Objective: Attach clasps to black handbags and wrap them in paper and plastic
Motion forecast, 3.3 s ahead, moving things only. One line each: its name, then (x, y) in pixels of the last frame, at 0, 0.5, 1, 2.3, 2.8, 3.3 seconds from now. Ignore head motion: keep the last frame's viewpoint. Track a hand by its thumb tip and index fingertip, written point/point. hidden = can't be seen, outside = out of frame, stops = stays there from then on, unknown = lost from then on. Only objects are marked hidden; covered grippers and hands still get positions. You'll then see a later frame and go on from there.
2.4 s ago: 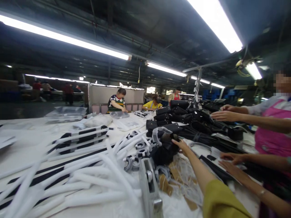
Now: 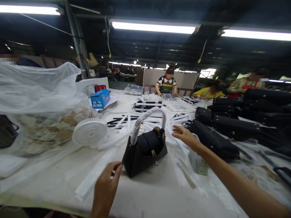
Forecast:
black handbag with wrapped handle: (145, 153) (148, 154) (156, 161) (157, 160) (156, 154) (153, 154)
left hand: (123, 166)/(122, 163) (135, 151)/(134, 150) (151, 167)/(147, 159) (143, 171)/(144, 172) unknown
right hand: (172, 133)/(171, 127) (173, 163)/(169, 159) (170, 131)/(164, 127) (175, 163)/(176, 155) (158, 163)/(155, 151) (171, 174)/(169, 164)

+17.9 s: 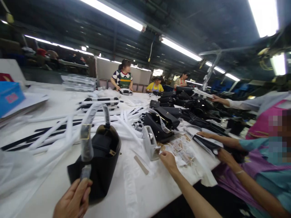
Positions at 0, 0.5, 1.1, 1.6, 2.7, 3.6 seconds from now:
clear plastic strap sleeve: hidden (83, 185) (80, 188) (86, 190) stops
piece of clear tape: (159, 152) (85, 188) (84, 185) (89, 182) hidden hidden
right hand: (161, 156)/(163, 159) (89, 185)/(94, 188) (85, 185)/(93, 184) (91, 186)/(92, 186) (86, 183)/(80, 192) (86, 186)/(96, 188)

